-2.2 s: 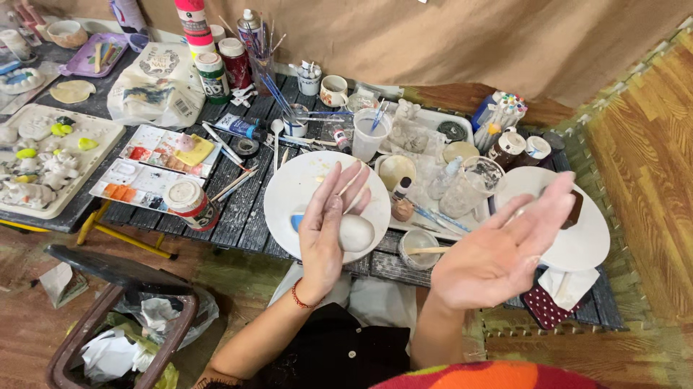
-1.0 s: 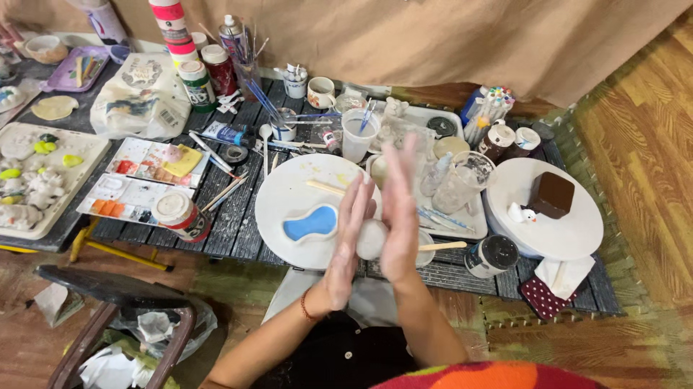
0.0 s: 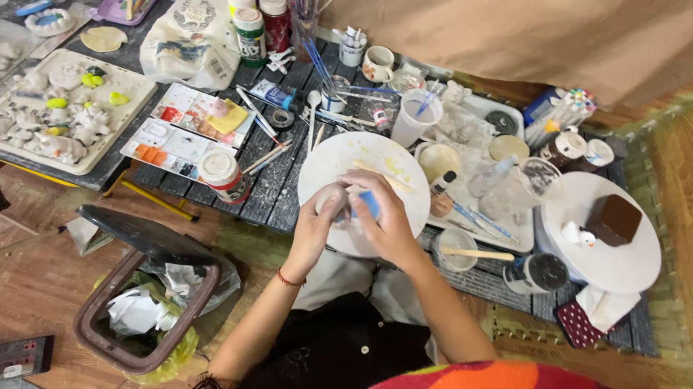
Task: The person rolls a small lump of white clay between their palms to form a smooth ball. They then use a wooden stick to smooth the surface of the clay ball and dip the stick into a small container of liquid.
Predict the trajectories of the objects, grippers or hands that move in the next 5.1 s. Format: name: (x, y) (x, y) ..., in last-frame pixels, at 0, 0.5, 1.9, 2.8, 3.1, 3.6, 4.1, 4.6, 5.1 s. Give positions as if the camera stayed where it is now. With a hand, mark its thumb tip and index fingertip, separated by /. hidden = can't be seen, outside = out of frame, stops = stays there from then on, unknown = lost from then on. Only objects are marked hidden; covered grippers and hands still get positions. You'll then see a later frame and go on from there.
grey-white clay ball: (334, 203) (309, 164) (460, 194) (486, 201) (483, 196) (476, 196) (468, 200) (391, 164) (265, 160)
left hand: (335, 194)/(345, 185) (317, 168)/(314, 158) (463, 201)/(464, 196) (479, 206)/(481, 202) (477, 201)/(480, 197) (481, 202)/(482, 189) (472, 205)/(473, 190) (395, 173)/(395, 154) (275, 164)/(273, 144)
right hand: (354, 199)/(346, 182) (316, 185)/(312, 137) (470, 213)/(478, 183) (496, 212)/(504, 187) (496, 208)/(503, 184) (562, 202)/(560, 187) (516, 198)/(515, 184) (403, 165)/(399, 147) (275, 166)/(273, 142)

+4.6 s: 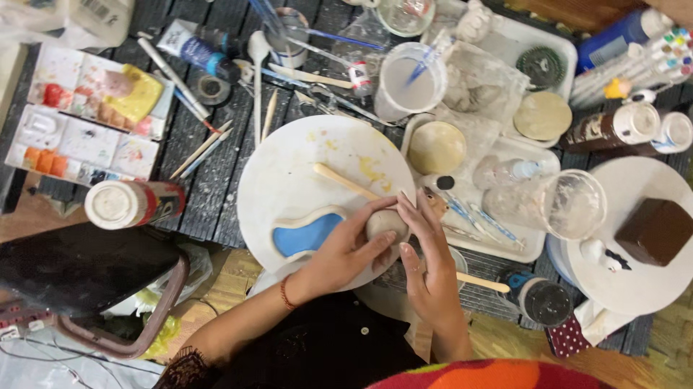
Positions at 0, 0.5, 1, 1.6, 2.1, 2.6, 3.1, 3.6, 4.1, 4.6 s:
grey-white clay ball: (387, 227) (214, 221) (215, 223) (235, 275) (246, 360) outside outside outside outside outside
left hand: (391, 237)/(398, 199) (229, 223)/(227, 188) (228, 230)/(229, 200) (215, 271)/(242, 253) (232, 371)/(251, 331) outside/(264, 365) outside outside outside outside
right hand: (401, 241)/(401, 206) (223, 240)/(222, 197) (224, 237)/(217, 199) (246, 280)/(242, 258) (265, 369)/(274, 369) outside outside outside outside outside

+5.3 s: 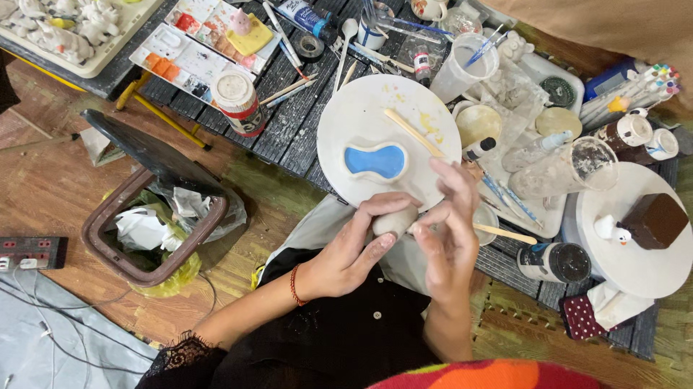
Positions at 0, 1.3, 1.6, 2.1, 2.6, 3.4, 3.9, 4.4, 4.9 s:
grey-white clay ball: (394, 220) (311, 86) (319, 98) (317, 97) (324, 102) (330, 96) (329, 99) (333, 100) (337, 100)
left hand: (390, 235)/(402, 203) (312, 80)/(307, 57) (321, 94)/(314, 67) (319, 92)/(310, 62) (323, 101)/(322, 70) (336, 92)/(334, 66) (338, 97)/(336, 72) stops
right hand: (415, 224)/(422, 230) (351, 95)/(355, 90) (355, 96)/(356, 91) (351, 97)/(352, 89) (362, 105)/(365, 95) (414, 116)/(425, 106) (405, 121)/(416, 109) (405, 51)/(418, 39) (404, 80)/(406, 66)

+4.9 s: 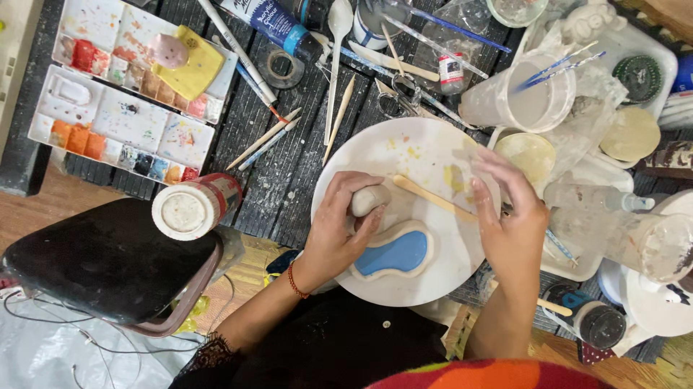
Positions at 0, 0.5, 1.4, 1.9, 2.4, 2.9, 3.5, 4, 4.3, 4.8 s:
grey-white clay ball: (369, 200) (368, 203) (355, 207) (364, 220) (373, 232) (383, 245) stops
pale wooden sculpting knife: (393, 63) (393, 63) (393, 63) (378, 65) (422, 169) (527, 302) (512, 293) (487, 291) (486, 284) (484, 287)
white turntable with yellow stains: (405, 212) (405, 212) (405, 212) (405, 212) (391, 214) (420, 221) stops
left hand: (379, 213)/(377, 181) (374, 208)/(367, 178) (372, 213)/(366, 183) (377, 212)/(367, 186) (383, 217)/(372, 193) (522, 367)/(535, 341) (517, 353)/(532, 328) (488, 334)/(517, 300) (482, 309)/(510, 267) (498, 304)/(514, 266)
right hand: (473, 182)/(478, 163) (427, 143)/(427, 118) (385, 92)/(393, 73) (390, 92)/(401, 71) (446, 204)/(439, 187) (544, 329)/(545, 315) (530, 325)/(528, 316) (512, 330)/(514, 310) (511, 314)/(509, 298) (503, 305)/(506, 291)

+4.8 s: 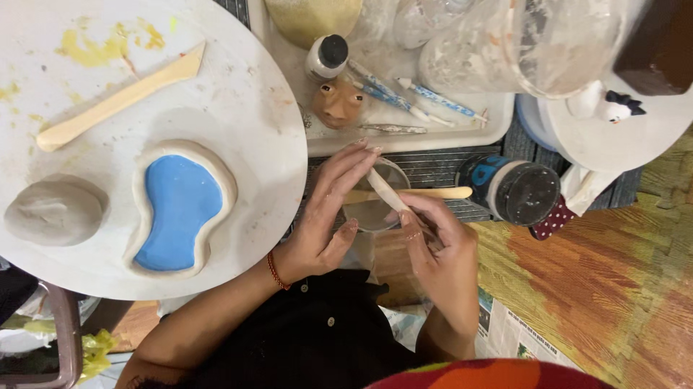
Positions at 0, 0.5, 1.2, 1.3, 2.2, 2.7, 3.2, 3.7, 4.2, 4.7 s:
left hand: (361, 220)/(371, 154) (359, 219)/(369, 155) (354, 224)/(363, 162) (354, 226)/(363, 162) (357, 228)/(369, 170) (361, 212)/(374, 177) stops
right hand: (403, 215)/(399, 196) (399, 212)/(401, 196) (394, 209)/(399, 197) (393, 209)/(400, 198) (392, 208)/(409, 210) (394, 213)/(412, 216) (392, 216)/(414, 213) (400, 217)/(418, 205) (410, 226)/(405, 207) (417, 229)/(406, 208)

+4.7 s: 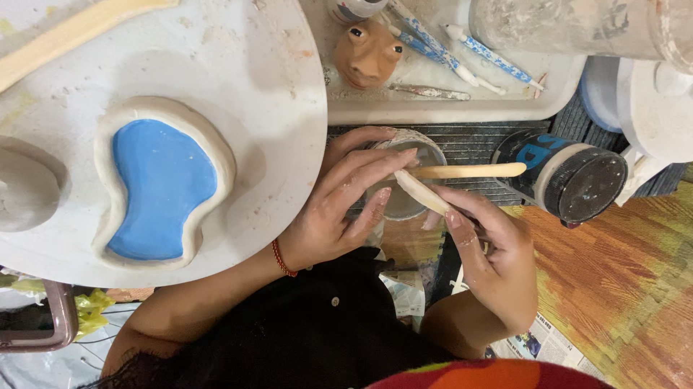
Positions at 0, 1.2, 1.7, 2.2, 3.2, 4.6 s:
left hand: (389, 190)/(408, 153) (386, 192)/(403, 151) (385, 193)/(401, 150) (384, 195)/(399, 148) (384, 202)/(396, 141) (381, 215)/(402, 157)
right hand: (447, 215)/(437, 190) (434, 198)/(443, 184) (431, 195)/(445, 184) (424, 191)/(442, 186) (430, 201)/(435, 175) (402, 182)/(427, 190)

